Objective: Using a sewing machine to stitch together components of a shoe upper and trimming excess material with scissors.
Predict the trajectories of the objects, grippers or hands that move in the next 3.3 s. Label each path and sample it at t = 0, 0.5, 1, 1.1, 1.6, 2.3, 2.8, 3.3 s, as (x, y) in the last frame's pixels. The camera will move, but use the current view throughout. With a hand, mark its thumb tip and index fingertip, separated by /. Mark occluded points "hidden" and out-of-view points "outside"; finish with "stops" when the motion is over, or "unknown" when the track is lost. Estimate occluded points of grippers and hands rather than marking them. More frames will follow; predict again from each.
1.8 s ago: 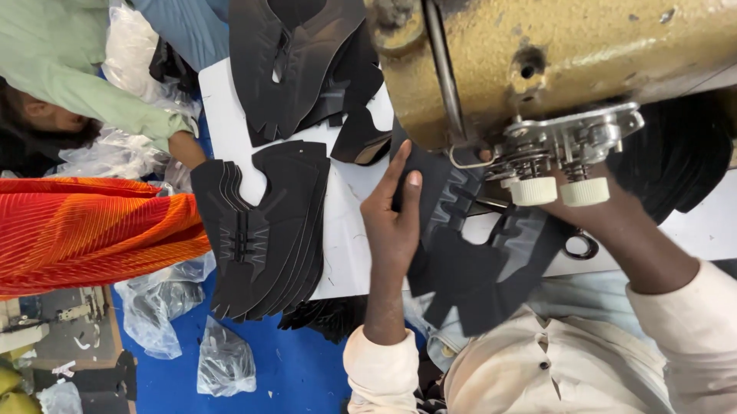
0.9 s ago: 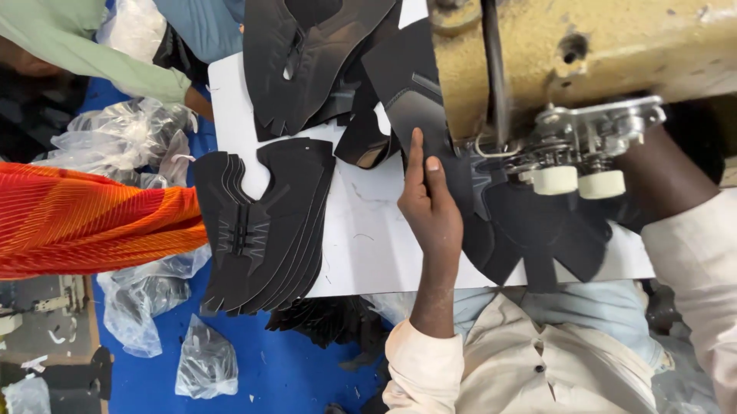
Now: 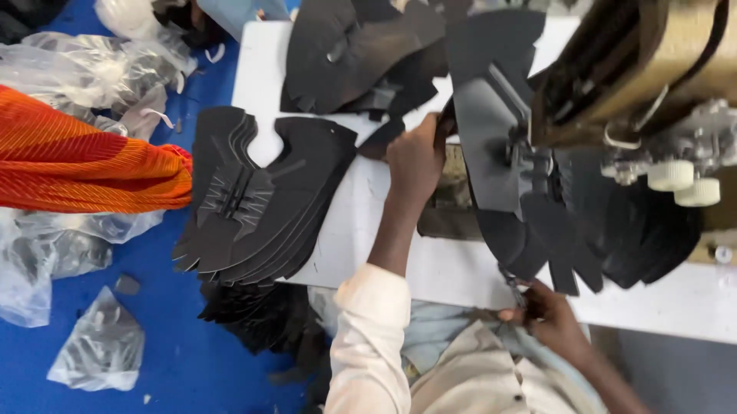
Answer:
black-handled metal scissors: (512, 287) (443, 156) (450, 219) (451, 220) (557, 264) (535, 256) stops
black shoe upper with grey panel: (397, 121) (410, 81) (363, 72) (323, 44) (402, 59) stops
black shoe upper with grey panel: (524, 167) (524, 167) (524, 167) (524, 167) (522, 168) (527, 159) (517, 155) (514, 152)
left hand: (437, 126)/(434, 110) (420, 111)/(417, 104) (353, 84)/(353, 107) (326, 72)/(319, 78) (470, 140)/(450, 104) (475, 185)/(439, 155) (466, 170)/(438, 140) (475, 151)/(480, 128)
right hand: (511, 309)/(512, 291) (428, 203)/(445, 183) (432, 229)/(450, 202) (446, 257)/(464, 228) (573, 285)/(555, 273) (570, 232)/(586, 211) (561, 231)/(579, 209) (562, 217)/(567, 211)

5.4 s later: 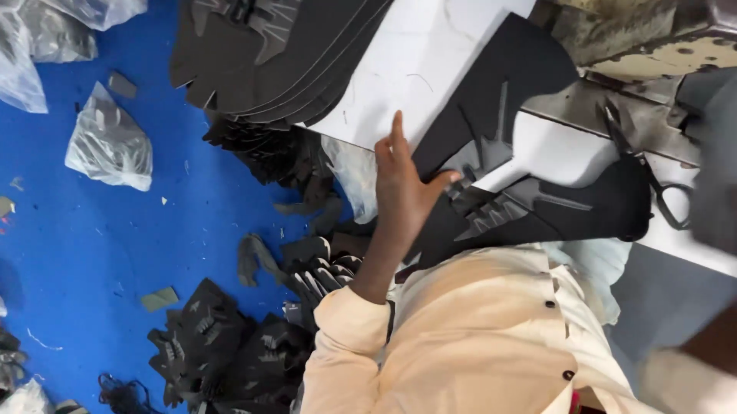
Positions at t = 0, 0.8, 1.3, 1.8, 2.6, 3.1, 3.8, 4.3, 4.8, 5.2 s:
black shoe upper: (489, 190) (493, 199) (500, 199) (498, 197) (500, 190) (559, 210) (548, 94) (550, 58) (548, 81) (582, 130)
grey overlay panel: (714, 173) (474, 137) (469, 158) (471, 158) (486, 151) (541, 189) (614, 71) (612, 41) (597, 26) (603, 55)
left hand: (460, 173)/(398, 115) (442, 183)/(439, 158) (439, 206)/(439, 178) (441, 205)/(441, 182) (469, 155)/(454, 152) (520, 199)/(537, 156) (590, 71)/(628, 50) (601, 23)/(639, 7) (577, 8)/outside (588, 38)/(600, 2)
right hand: (720, 229)/(726, 216) (515, 152)/(534, 118) (492, 178)/(540, 112) (491, 175)/(551, 106) (498, 181)/(597, 117) (558, 202)/(565, 170) (639, 136)/(650, 95) (588, 164)/(618, 95) (656, 148)/(614, 90) outside

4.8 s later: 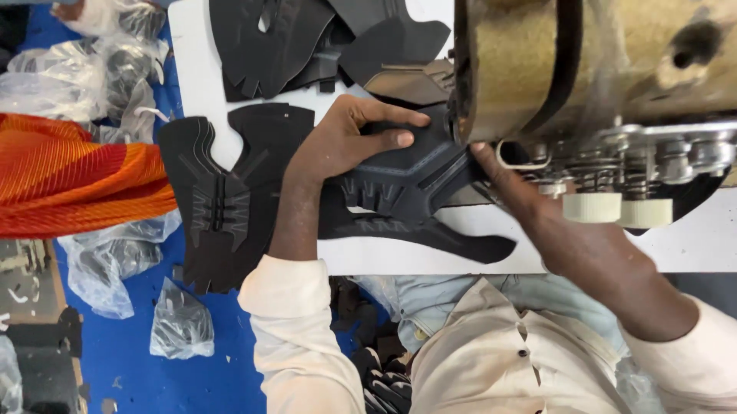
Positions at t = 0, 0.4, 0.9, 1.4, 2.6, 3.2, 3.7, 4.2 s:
black-handled metal scissors: (470, 211) (470, 211) (470, 211) (470, 211) (470, 211) (541, 264) (427, 155) (424, 156)
black shoe upper with grey panel: (397, 62) (397, 62) (397, 62) (397, 62) (397, 62) (355, 85) (352, 86) (346, 81)
black shoe upper: (397, 201) (445, 217) (464, 223) (470, 213) (514, 161) (521, 152) stops
grey overlay panel: (415, 155) (431, 168) (433, 163) (431, 146) (449, 99) (452, 131) stops
left hand: (408, 142)/(420, 120) (420, 158)/(419, 134) (423, 178)/(415, 140) (412, 154)/(407, 121) (446, 129)/(434, 93) (396, 90)/(390, 74) (393, 98)/(393, 78) (393, 91)/(390, 75)
right hand: (541, 190)/(480, 166) (621, 133)/(568, 113) (493, 197)/(495, 170) (507, 172)/(505, 152) (716, 28)/outside (549, 276)/(551, 244) (426, 198)/(439, 148) (424, 199)/(433, 156)

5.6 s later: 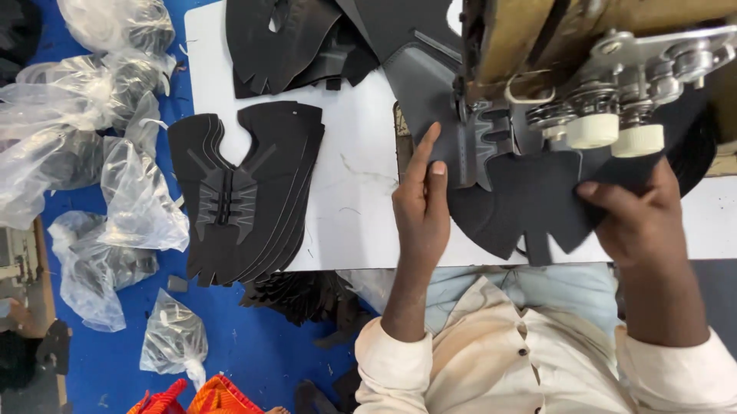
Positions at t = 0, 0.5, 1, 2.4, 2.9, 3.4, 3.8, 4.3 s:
black-handled metal scissors: hidden hidden (534, 234) (530, 193) (532, 199) stops
black shoe upper: (501, 144) (492, 138) (489, 138) (446, 65) stops
black shoe upper: (228, 198) (228, 198) (228, 198) (228, 198) (264, 200) (442, 257) (460, 269) (451, 268)
grey overlay panel: (432, 106) (427, 85) (432, 63) hidden hidden hidden hidden hidden
grey overlay panel: hidden hidden hidden hidden hidden (624, 187) (450, 223) (423, 219)
left hand: (445, 164)/(437, 130) (451, 155)/(432, 122) (451, 132)/(439, 108) (409, 141)/(397, 117) (304, 222)/(252, 199) (431, 261)/(387, 240) (408, 258)/(390, 242) (411, 255)/(406, 242)
right hand: (582, 185)/(599, 148) (558, 195)/(583, 165) (552, 178)/(594, 117) (542, 219)/(541, 189) (504, 51)/(503, 35) (613, 218)/(611, 210) (468, 235)/(463, 214) (443, 228)/(442, 202)

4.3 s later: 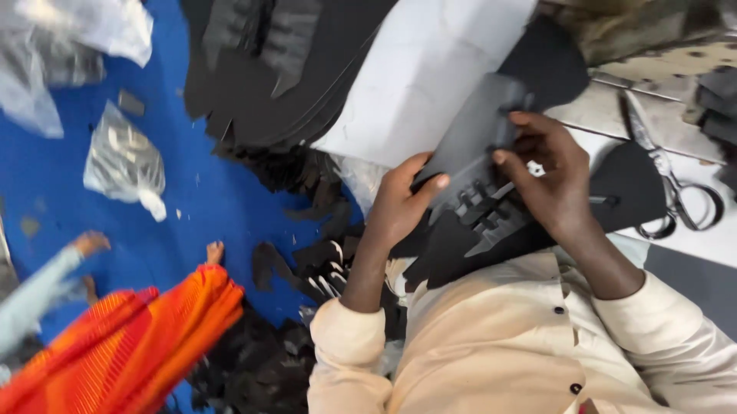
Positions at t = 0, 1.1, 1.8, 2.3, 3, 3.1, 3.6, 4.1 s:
black shoe upper: (495, 207) (506, 195) (509, 191) (521, 189) (663, 182) (637, 195) (679, 201) outside
grey overlay panel: (478, 136) (471, 156) (468, 151) (475, 155) (529, 191) (523, 193) (536, 185) (573, 153)
left hand: (447, 177)/(439, 156) (442, 198)/(425, 138) (440, 199)/(432, 142) (461, 153)/(448, 148) (500, 187)/(495, 162) (506, 184)/(513, 156) (526, 182)/(562, 146) (550, 151)/(577, 129)
right hand: (500, 154)/(515, 120) (500, 165)/(541, 86) (495, 165)/(547, 81) (492, 178)/(550, 103) (592, 163)/(621, 82) (557, 177)/(548, 129) (564, 173)/(560, 143) (643, 162)/(648, 129)

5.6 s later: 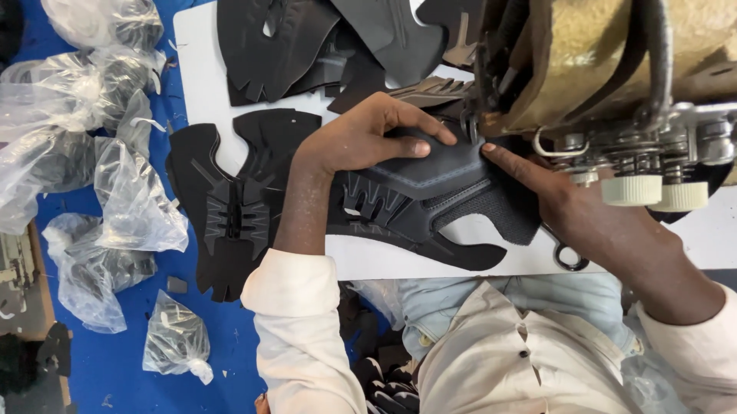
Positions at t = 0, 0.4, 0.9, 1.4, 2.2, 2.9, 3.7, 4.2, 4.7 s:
black-handled metal scissors: (564, 248) (564, 248) (564, 248) (564, 248) (564, 248) (564, 248) (564, 248) (564, 248) (547, 275)
black shoe upper: (409, 90) (409, 90) (409, 90) (409, 90) (409, 90) (409, 90) (409, 90) (409, 90) (360, 129)
black shoe upper: (391, 207) (392, 197) (392, 201) (451, 239) (487, 251) (478, 237) (536, 244) (524, 222) (519, 169)
grey overlay panel: (432, 167) (433, 159) (419, 152) (440, 179) (454, 193) (437, 194) (468, 200) (460, 189) (451, 144)
left hand: (430, 154)/(451, 139) (428, 152)/(449, 134) (417, 139)/(434, 118) (428, 171)/(428, 144) (443, 213)/(433, 177) (437, 184)/(416, 153) (486, 199)/(450, 166) (456, 203)/(423, 170) (391, 122)/(385, 106)
right hand: (527, 193)/(488, 143) (558, 200)/(492, 158) (494, 211)/(487, 158) (542, 189)/(527, 157) (522, 223)/(520, 191) (530, 202)/(522, 174) unknown

